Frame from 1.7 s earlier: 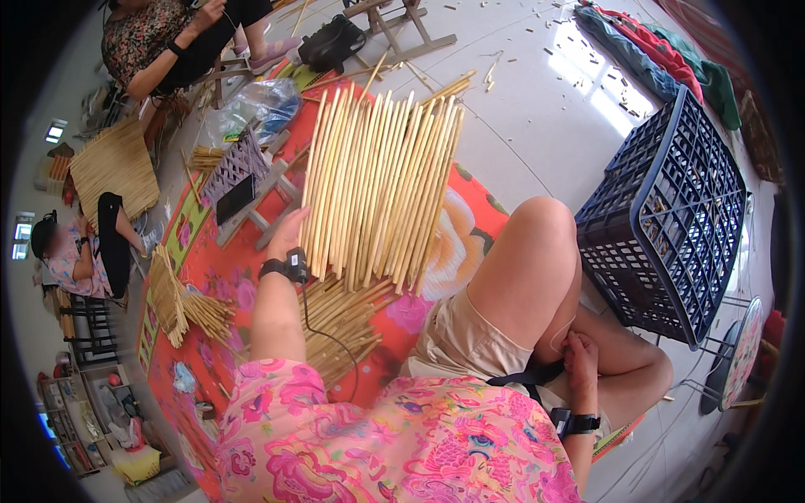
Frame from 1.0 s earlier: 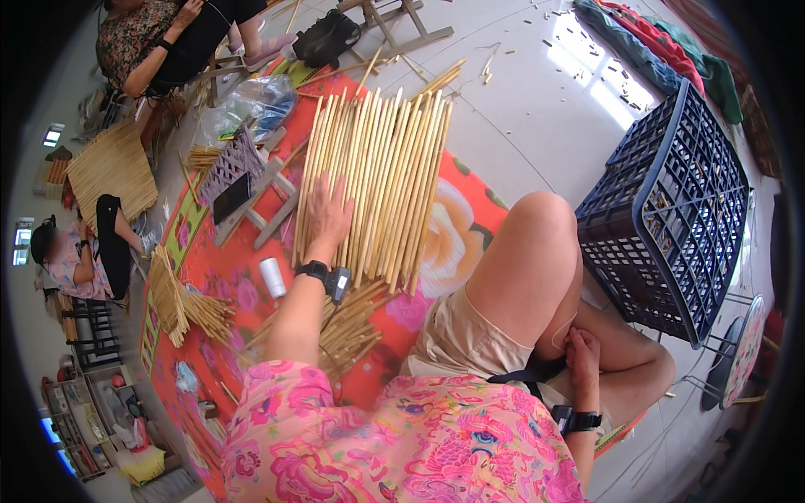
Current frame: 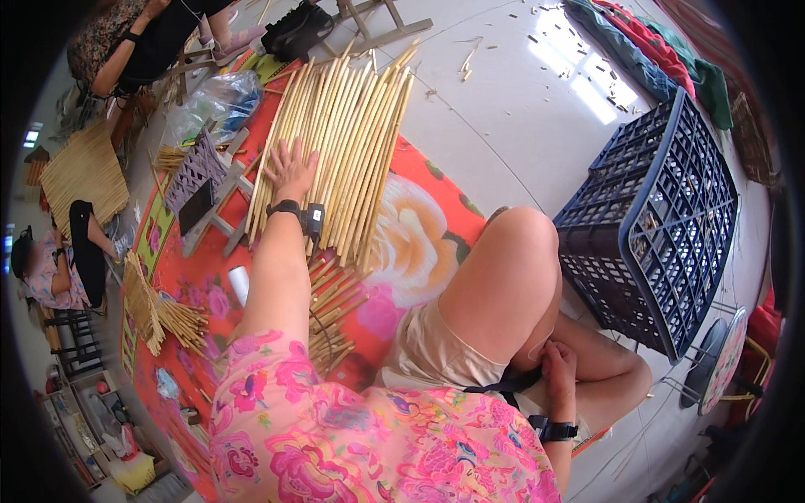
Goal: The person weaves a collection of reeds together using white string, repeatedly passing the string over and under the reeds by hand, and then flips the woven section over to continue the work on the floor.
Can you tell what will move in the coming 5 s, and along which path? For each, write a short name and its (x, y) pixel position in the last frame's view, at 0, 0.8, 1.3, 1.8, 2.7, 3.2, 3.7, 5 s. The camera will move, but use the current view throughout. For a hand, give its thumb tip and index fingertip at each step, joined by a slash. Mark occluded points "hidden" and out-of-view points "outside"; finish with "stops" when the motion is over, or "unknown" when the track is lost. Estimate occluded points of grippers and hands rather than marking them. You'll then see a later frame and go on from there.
woven reed panel: (332, 153) (334, 138) stops
left hand: (315, 153)/(295, 139) (345, 144)/(326, 123) unknown
right hand: (549, 340)/(543, 353) (550, 344)/(545, 357) (547, 339)/(541, 354) (543, 338)/(538, 352) (541, 337)/(535, 342) (540, 334)/(534, 340) (546, 339)/(541, 352) (550, 339)/(547, 352)

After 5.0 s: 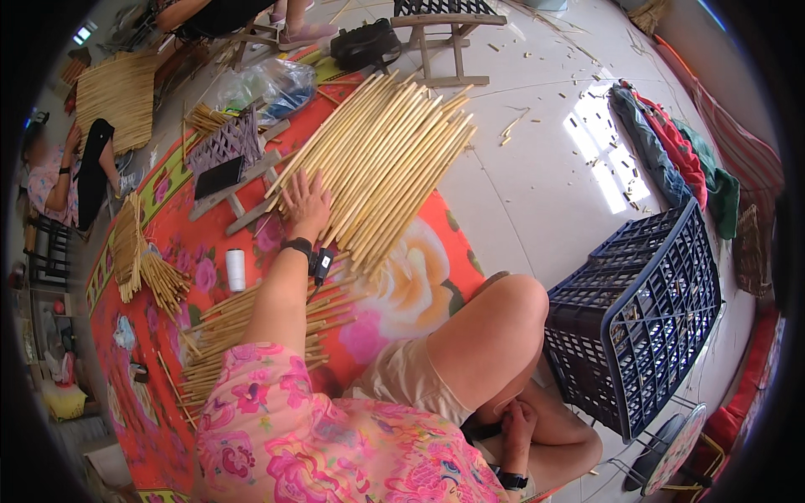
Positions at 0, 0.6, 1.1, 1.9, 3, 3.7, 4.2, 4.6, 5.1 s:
length of white string: (502, 406) (501, 406) (499, 406) (500, 411) (392, 405) (442, 376) (456, 385) (470, 401) (521, 368)
left hand: (328, 191)/(318, 169) (394, 266)/(391, 234) (402, 309)/(417, 286) (481, 414)/(477, 416) (389, 380)/(390, 380) (382, 342)/(383, 341) (375, 361)/(373, 361) (366, 369)/(367, 370) (355, 327)/(359, 326)
right hand: (514, 400)/(508, 411) (514, 398)/(506, 410) (513, 401)/(504, 408) (524, 417)/(516, 408) (395, 392)/(392, 367) (510, 409)/(507, 410) (563, 403)/(559, 405) (626, 422)/(628, 417) (651, 435)/(647, 432)

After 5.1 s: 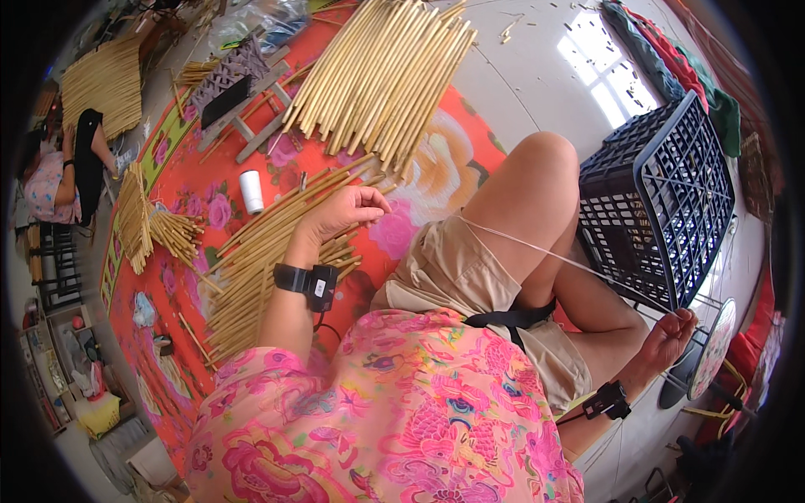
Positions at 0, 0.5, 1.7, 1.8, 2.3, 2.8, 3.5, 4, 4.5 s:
length of white string: (553, 255) (551, 265) (534, 268) stops
left hand: (384, 215)/(387, 214) (439, 219)/(450, 203) (403, 199)/(401, 167) (404, 197)/(401, 165) (403, 190)/(390, 156) (401, 185)/(384, 155) (391, 177)/(376, 150) (386, 170)/(370, 148) (384, 164)/(387, 158)
right hand: (692, 320)/(688, 316) (682, 335)/(679, 330) (622, 301)/(619, 300) stops

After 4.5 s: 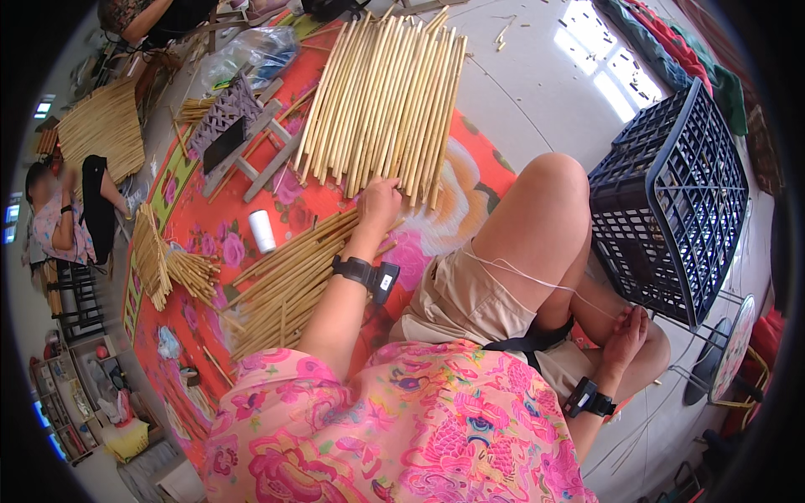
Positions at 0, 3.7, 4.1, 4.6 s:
left hand: (393, 191)/(395, 184) (385, 180)/(378, 162) (382, 177)/(368, 157) (386, 169)/(368, 158)

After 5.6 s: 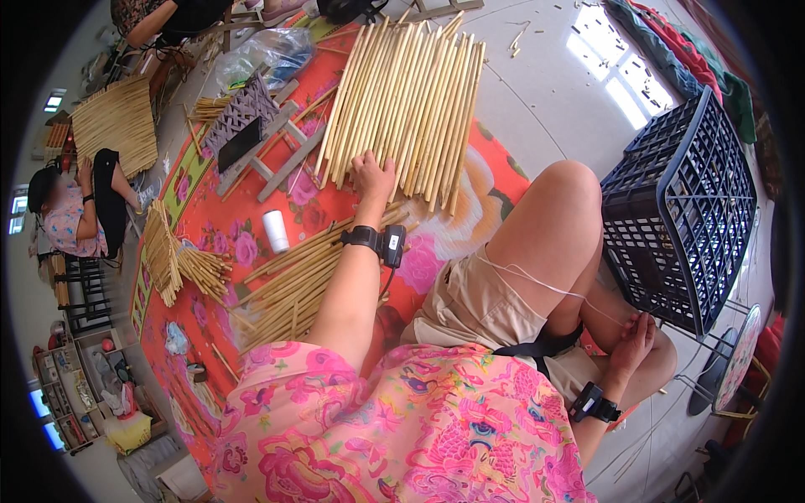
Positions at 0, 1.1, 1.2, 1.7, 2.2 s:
left hand: (390, 161)/(369, 152) (383, 158)/(361, 147) (382, 158)/(361, 148) (380, 158)/(361, 149) (354, 149)/(340, 139)

